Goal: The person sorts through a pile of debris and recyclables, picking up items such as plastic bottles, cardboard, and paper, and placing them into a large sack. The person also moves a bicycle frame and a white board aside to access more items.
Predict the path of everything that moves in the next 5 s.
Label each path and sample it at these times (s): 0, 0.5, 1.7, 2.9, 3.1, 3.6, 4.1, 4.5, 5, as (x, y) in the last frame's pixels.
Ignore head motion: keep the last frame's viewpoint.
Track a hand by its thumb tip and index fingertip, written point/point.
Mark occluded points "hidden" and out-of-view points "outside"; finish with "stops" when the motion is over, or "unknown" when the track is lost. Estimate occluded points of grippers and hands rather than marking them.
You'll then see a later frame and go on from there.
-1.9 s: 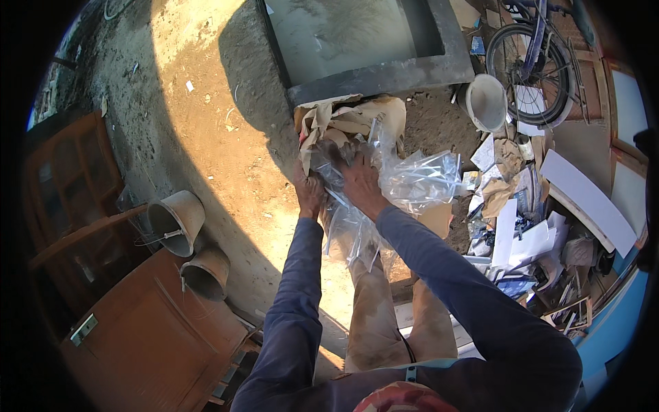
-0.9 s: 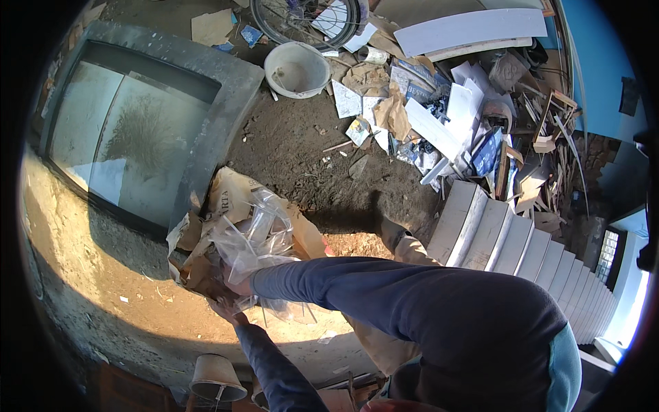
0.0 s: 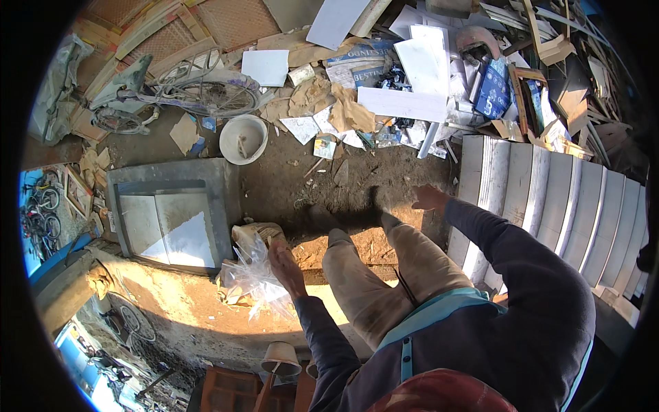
crumpled brown paper: (332, 103) (332, 103) (322, 105) (321, 156) (322, 153) (323, 151) (324, 154) (324, 153) (347, 163)
black plastic scraps: (394, 79) (394, 79) (394, 79) (394, 79) (394, 79) (394, 79) (394, 79) (395, 79) (356, 137)
left hand: (279, 248)/(277, 242) (349, 157)/(346, 153) (339, 143)/(337, 143) (326, 154)/(321, 156) (327, 150)/(323, 153) (329, 149)/(326, 152) (329, 153)/(325, 156) (328, 151)/(325, 154) (347, 170)/(345, 163)
right hand: (413, 208)/(413, 187) (357, 138)/(367, 120) (316, 94)/(308, 83) (341, 118)/(333, 98) (348, 111)/(342, 97) (355, 115)/(351, 109) (350, 118)/(351, 110) (373, 91)/(374, 79) (354, 127)/(351, 132)

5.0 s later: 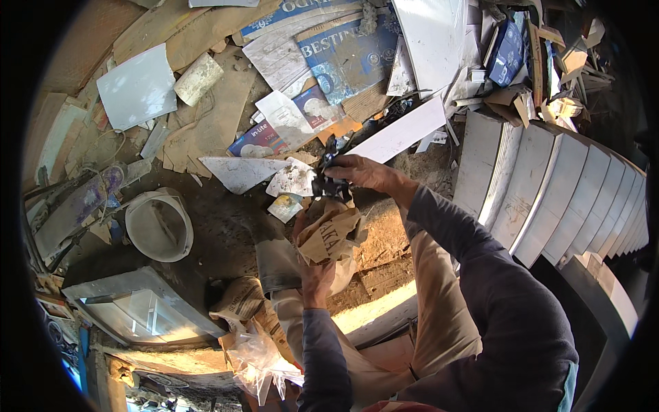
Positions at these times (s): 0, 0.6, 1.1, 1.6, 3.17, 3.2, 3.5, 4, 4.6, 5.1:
crumpled brown paper: (329, 235) (360, 239) (379, 252) (372, 257) (367, 271) (368, 272) (359, 251) (338, 251) (329, 258) (339, 247)
black plastic scraps: (331, 177) (349, 221) (362, 224) (371, 236) (347, 233) (347, 231) (336, 220) (347, 211) (339, 214) (343, 207)
flattened In-Lite bulb box: (283, 128) (283, 128) (283, 128) (283, 128) (293, 209) (288, 208) (249, 185) (322, 216) (295, 219) (331, 192)
brown cardboard sheet: (211, 124) (211, 124) (211, 124) (211, 124) (211, 124) (211, 124) (211, 124) (211, 124) (205, 132) (321, 87)
left hand: (333, 247)/(325, 234) (361, 250)/(349, 231) (373, 253)/(370, 225) (365, 258)/(362, 240) (372, 257)/(353, 228) (373, 258)/(353, 229) (341, 243)/(323, 231) (333, 253)/(318, 232) (328, 258)/(307, 231) (332, 253)/(312, 229)
right hand: (328, 174)/(321, 173) (384, 112)/(399, 105) (389, 200)/(389, 195) (336, 154)/(337, 136) (337, 237)/(339, 233) (336, 240)/(337, 236) (317, 206)/(312, 193) (264, 160)/(273, 161) (219, 111)/(226, 105) (346, 89)/(342, 71)

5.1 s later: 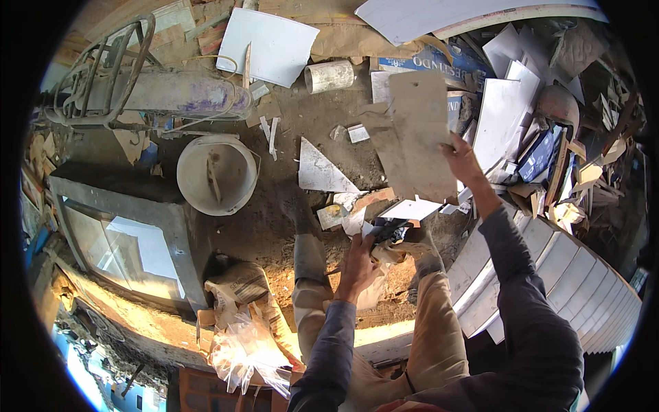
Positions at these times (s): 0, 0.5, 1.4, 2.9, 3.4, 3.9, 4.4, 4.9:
crumpled brown paper: (389, 257) (396, 286) (392, 299) (349, 248) (368, 376) (238, 361) (239, 361) (236, 334)
black plastic scraps: (389, 231) (403, 261) (393, 281) hidden hidden hidden hidden hidden
flattened In-Lite bulb box: (407, 211) (391, 254) (382, 277) hidden hidden hidden hidden (249, 316)
brown cardboard sheet: (417, 134) (483, 110) stops
triangular white panel piece: (321, 171) (321, 171) (351, 221) (389, 311) (397, 386) (266, 393) (247, 388) (260, 368)
small yellow and white packet: (332, 215) (332, 215) (332, 215) (437, 273) (436, 364) hidden hidden hidden
dirty white panel scrap: (353, 211) (353, 211) (362, 229) (433, 242) (418, 339) (246, 360) (238, 360) hidden
left hand: (379, 261)/(374, 236) (392, 281)/(391, 265) (380, 295)/(380, 282) (351, 274)/(364, 256) (385, 386)/(377, 373) (271, 362)/(264, 352) (238, 358)/(232, 358) (234, 351)/(228, 347)
right hand: (441, 145)/(440, 130) (369, 186)/(374, 178) (356, 211)/(340, 196) (415, 294)/(417, 273) (411, 369)/(421, 339) (270, 388)/(244, 374) (266, 371)/(239, 360) (254, 344)/(246, 336)

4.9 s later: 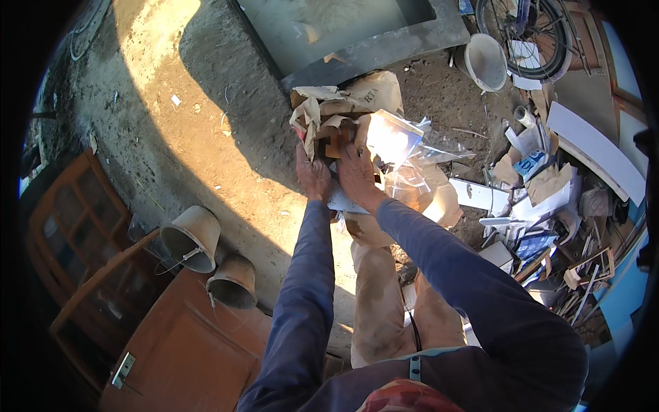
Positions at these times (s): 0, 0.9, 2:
crumpled brown paper: (335, 139) (354, 147) (331, 133)
flattened In-Lite bulb box: (391, 137) (380, 119) (359, 111)
triangular white panel piece: (343, 199) (362, 200) (340, 190)
left hand: (314, 151)/(313, 139) (327, 146)/(317, 139) (341, 157)/(314, 140)
right hand: (345, 169)/(341, 153) (353, 181)/(353, 158) (351, 152)/(344, 156)

